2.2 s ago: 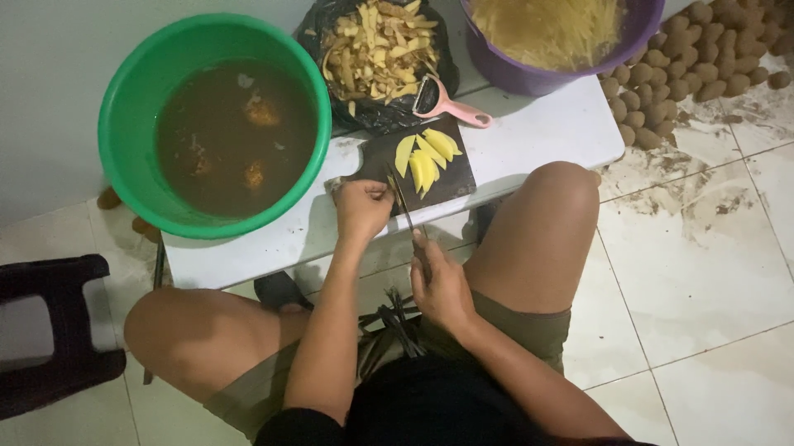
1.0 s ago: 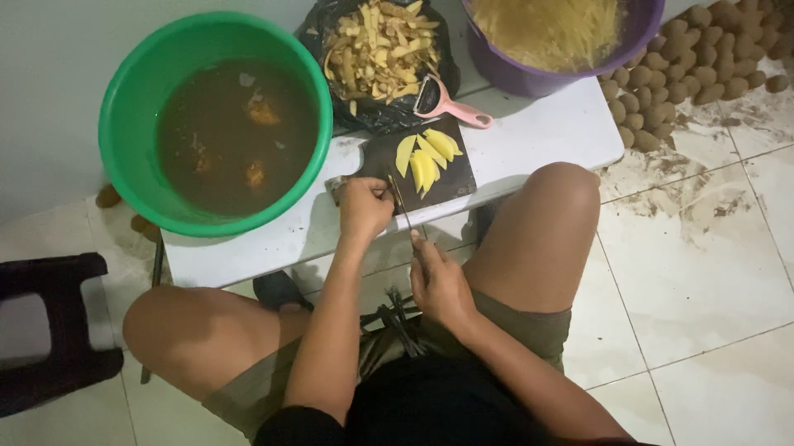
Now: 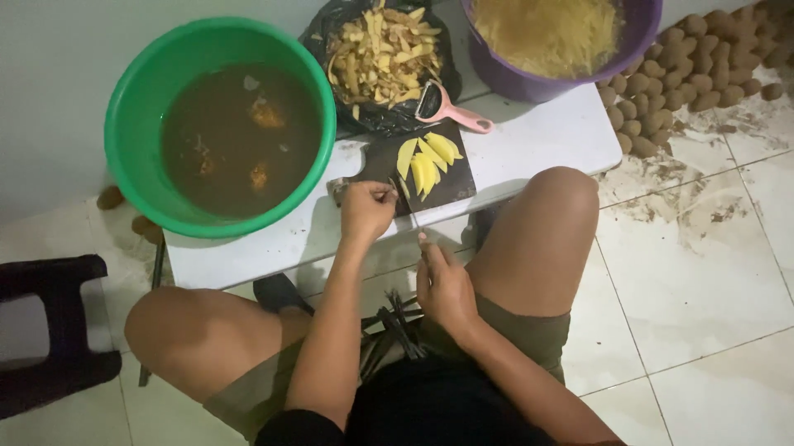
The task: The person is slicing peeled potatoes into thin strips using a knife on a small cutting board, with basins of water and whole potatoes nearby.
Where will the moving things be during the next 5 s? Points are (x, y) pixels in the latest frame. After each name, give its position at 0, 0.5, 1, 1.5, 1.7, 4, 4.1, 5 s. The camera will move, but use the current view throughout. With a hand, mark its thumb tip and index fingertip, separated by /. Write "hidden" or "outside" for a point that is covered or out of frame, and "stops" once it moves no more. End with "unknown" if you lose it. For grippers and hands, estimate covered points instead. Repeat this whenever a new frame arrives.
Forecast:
kitchen knife with wooden handle: (416, 223) (419, 212) (423, 214) (425, 217) (425, 201) (399, 184) (401, 185) (406, 178)
left hand: (392, 194)/(389, 189) (390, 193)/(383, 179) (404, 178)/(399, 174) (432, 196)/(411, 175) (423, 180)/(383, 141) (394, 177)/(399, 191) (395, 177)/(400, 191) (404, 182)/(410, 188)
right hand: (424, 263)/(421, 246) (425, 251)/(421, 222) (430, 254)/(421, 226) (433, 254)/(421, 228) (441, 254)/(436, 216) (651, 407)/(651, 408) (675, 388)/(673, 391) (423, 229)/(427, 199)

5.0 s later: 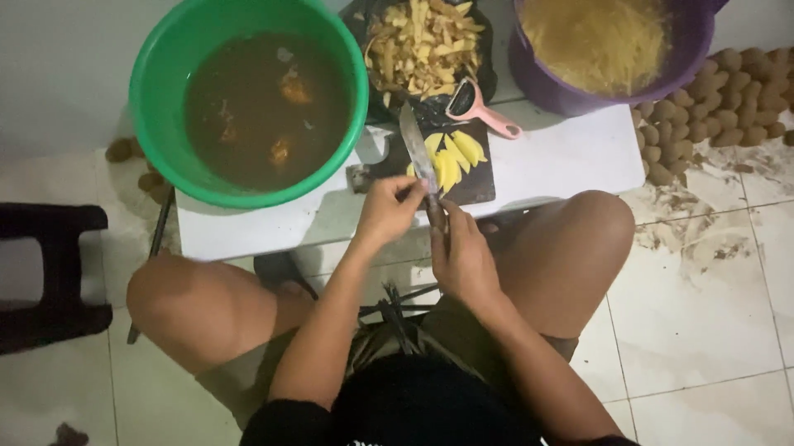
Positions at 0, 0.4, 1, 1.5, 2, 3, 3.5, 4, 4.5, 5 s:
kitchen knife with wooden handle: (427, 180) (438, 209) (424, 216) (429, 221) (423, 223) (433, 225) (426, 225) (424, 223) (424, 218) (433, 222)
left hand: (424, 183)/(428, 190) (408, 195)/(408, 178) (412, 195)/(412, 184) (412, 191)/(412, 184) (413, 194)/(411, 182) (411, 189)/(413, 187) stops
right hand: (437, 233)/(445, 203) (441, 247)/(449, 224) (426, 251)/(432, 230) (432, 256)/(439, 226) (425, 261)/(426, 242) (435, 268)/(436, 248) (428, 268)/(430, 247) (428, 266)/(430, 244) (427, 261)/(430, 240) (434, 264)/(436, 244)

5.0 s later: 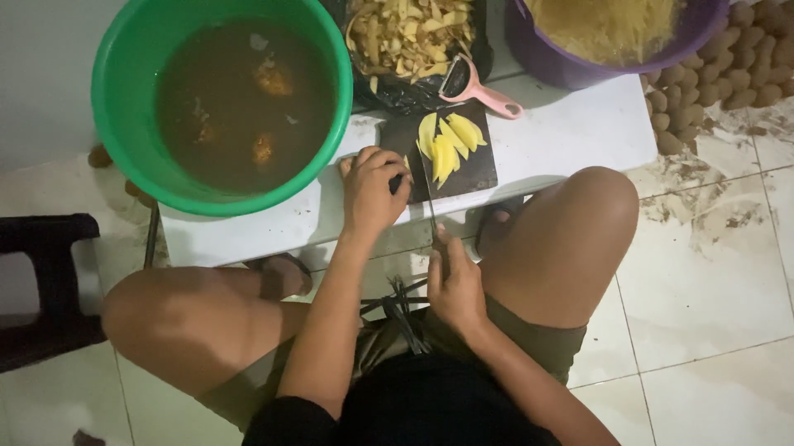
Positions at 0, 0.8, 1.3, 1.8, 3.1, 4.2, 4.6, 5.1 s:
peeled potato slice: (407, 168) (407, 168) (406, 168) (406, 166) (410, 166) (406, 169) (413, 150) (421, 148)
left hand: (406, 176)/(406, 175) (403, 178)/(403, 173) (403, 177)/(405, 173) (405, 176)/(406, 175) (403, 175)/(404, 174) (399, 175)/(403, 173) (397, 165)/(400, 161) (433, 175)/(422, 161)

